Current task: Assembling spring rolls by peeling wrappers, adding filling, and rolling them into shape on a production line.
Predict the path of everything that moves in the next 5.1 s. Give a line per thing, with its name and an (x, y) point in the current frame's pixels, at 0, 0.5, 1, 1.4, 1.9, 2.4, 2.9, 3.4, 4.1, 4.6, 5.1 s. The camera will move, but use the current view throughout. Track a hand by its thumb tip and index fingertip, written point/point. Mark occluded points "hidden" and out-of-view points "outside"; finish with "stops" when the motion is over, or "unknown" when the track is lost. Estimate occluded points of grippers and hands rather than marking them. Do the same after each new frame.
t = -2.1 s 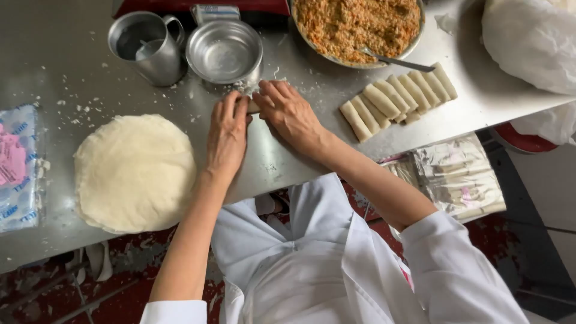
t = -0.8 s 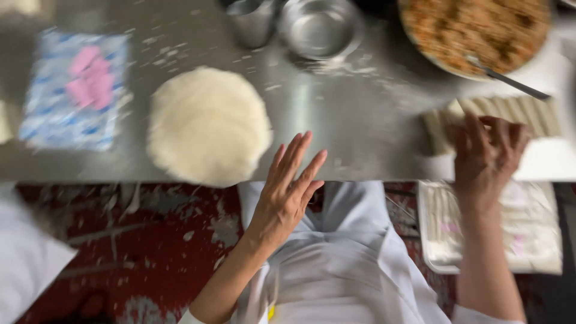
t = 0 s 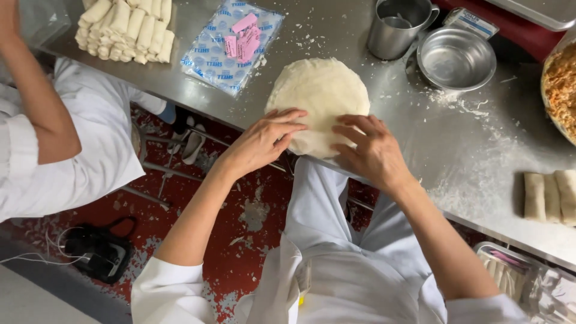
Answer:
spring roll wrapper: (317, 112) (349, 54) (430, 168) (421, 163) stops
left hand: (289, 136)/(306, 130) (327, 58)/(328, 42) (416, 133)/(438, 110) (441, 195)/(455, 154) (411, 200)/(427, 171) (413, 201)/(450, 170) (421, 196)/(428, 159) (409, 197)/(429, 159) (411, 196)/(429, 160) (426, 197)/(431, 162) (425, 196)/(429, 165)
right hand: (333, 145)/(334, 130) (389, 52)/(385, 64) (482, 120)/(478, 113) (427, 85)/(438, 69) (409, 161)/(414, 123) (450, 121)/(453, 89) outside outside outside outside outside

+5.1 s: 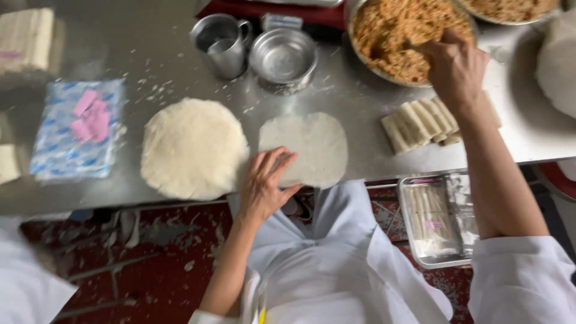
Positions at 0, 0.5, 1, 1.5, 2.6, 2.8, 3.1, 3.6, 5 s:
metal fork: (416, 48) (423, 56) (453, 32) (426, 48) (433, 43) (383, 89) (311, 165) (315, 159) (386, 52)
portion of orange filling: hidden hidden hidden hidden hidden (357, 84) (290, 169) (294, 166) (302, 164)
left hand: (306, 181)/(296, 154) (298, 196)/(285, 167) (298, 185)/(289, 156) (299, 185)/(282, 152) (301, 183)/(282, 154) (285, 184)/(263, 151) (297, 187)/(258, 150) (307, 185)/(277, 144) (301, 188)/(284, 144)
right hand: (432, 43)/(416, 43) (430, 55)/(429, 51) (455, 46)/(459, 32) (439, 46)/(435, 49) (445, 50)/(438, 42) (410, 105)/(400, 91) (338, 165)/(323, 161) (334, 158)/(322, 151) (414, 65)/(390, 51)

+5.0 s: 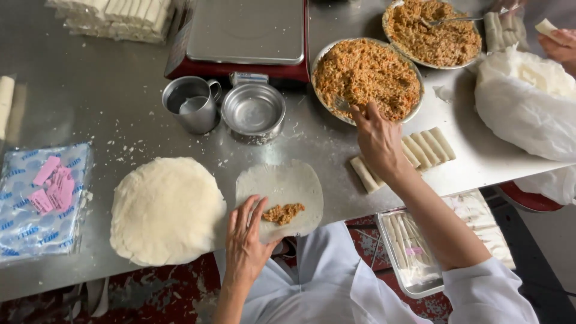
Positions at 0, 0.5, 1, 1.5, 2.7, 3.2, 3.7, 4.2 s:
spring roll wrapper: (280, 198) (280, 198) (280, 198) (280, 198) (277, 193) (285, 181) (274, 191) (276, 187)
metal fork: (347, 108) (367, 119) (415, 105) (383, 128) (319, 202) (372, 121) (382, 139) (382, 139)
left hand: (284, 237)/(263, 196) (284, 236)/(264, 197) (288, 235)/(265, 196) (285, 236)/(261, 202) (276, 229)/(272, 230) (267, 190)/(257, 187) (268, 217)/(265, 198) (250, 209)/(248, 201)
right hand: (373, 116)/(350, 104) (384, 120)/(376, 117) (430, 105)/(429, 104) (393, 138)/(393, 125) (339, 213)/(331, 200) (381, 121)/(381, 126) (281, 221)/(264, 207) (303, 192)/(286, 179)

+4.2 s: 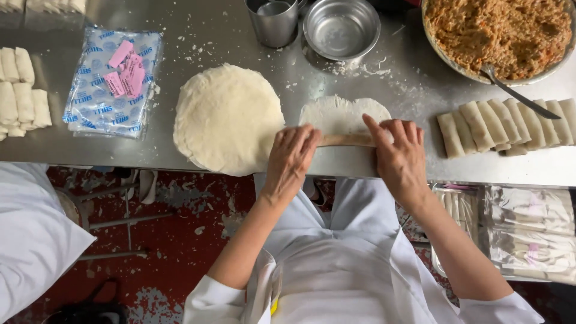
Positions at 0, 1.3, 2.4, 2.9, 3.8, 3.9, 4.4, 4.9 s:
spring roll wrapper: (346, 128) (341, 119) (337, 120) (339, 134) (342, 116) (341, 111) (341, 114) (341, 109)
left hand: (316, 143)/(317, 134) (336, 154)/(345, 135) (340, 157)/(344, 132) (342, 155)/(344, 135) (334, 123)/(333, 122) (332, 131)/(339, 118) (332, 128)/(336, 123) (330, 131)/(335, 115)
right hand: (379, 139)/(368, 118) (353, 137)/(350, 132) (338, 136)/(337, 106) (331, 132)/(314, 108) (350, 130)/(343, 124) (358, 138)/(341, 122) (351, 117)/(350, 113) (348, 130)/(342, 114)

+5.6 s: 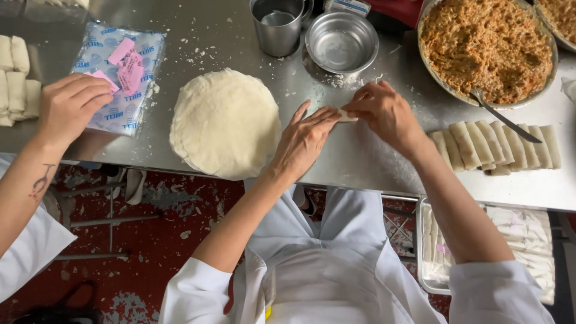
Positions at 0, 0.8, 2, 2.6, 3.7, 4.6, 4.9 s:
spring roll wrapper: (344, 115) (337, 154) (380, 167) (445, 147) hidden hidden hidden
spring roll wrapper: hidden hidden hidden hidden (228, 138) (343, 148) (339, 150)
left hand: (327, 127)/(341, 117) (325, 163)/(337, 151) (367, 184)/(370, 164) (319, 200)/(320, 175) (228, 173)/(182, 117) (355, 172)/(356, 137) (364, 187)/(359, 139)
right hand: (351, 113)/(350, 107) (337, 168)/(337, 147) (365, 180)/(374, 171) (441, 164)/(438, 160) (217, 152)/(214, 149) (382, 134)/(391, 110) (321, 85)/(328, 59)

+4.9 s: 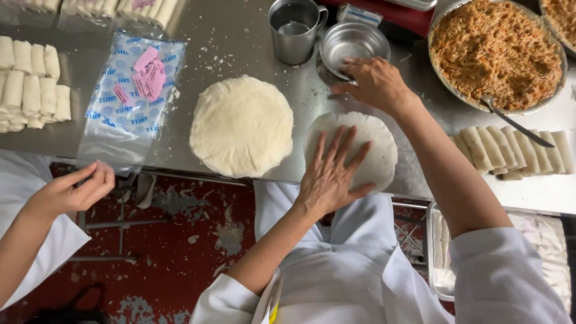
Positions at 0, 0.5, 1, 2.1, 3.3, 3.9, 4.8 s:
metal fork: (515, 124) (515, 124) (515, 124) (497, 104) (506, 99) (531, 83) (376, 174)
left hand: (375, 187)/(370, 140) (351, 193)/(358, 158) (350, 194)/(361, 168) (346, 185)/(344, 155) (331, 176)/(353, 155) (348, 173)/(351, 151) (344, 182)/(344, 165)
right hand: (334, 89)/(340, 65) (350, 158)/(347, 125) (314, 144)/(314, 118) (504, 129)/(506, 112) (529, 112)/(512, 104) (539, 95)/(540, 86) (403, 180)/(383, 170)

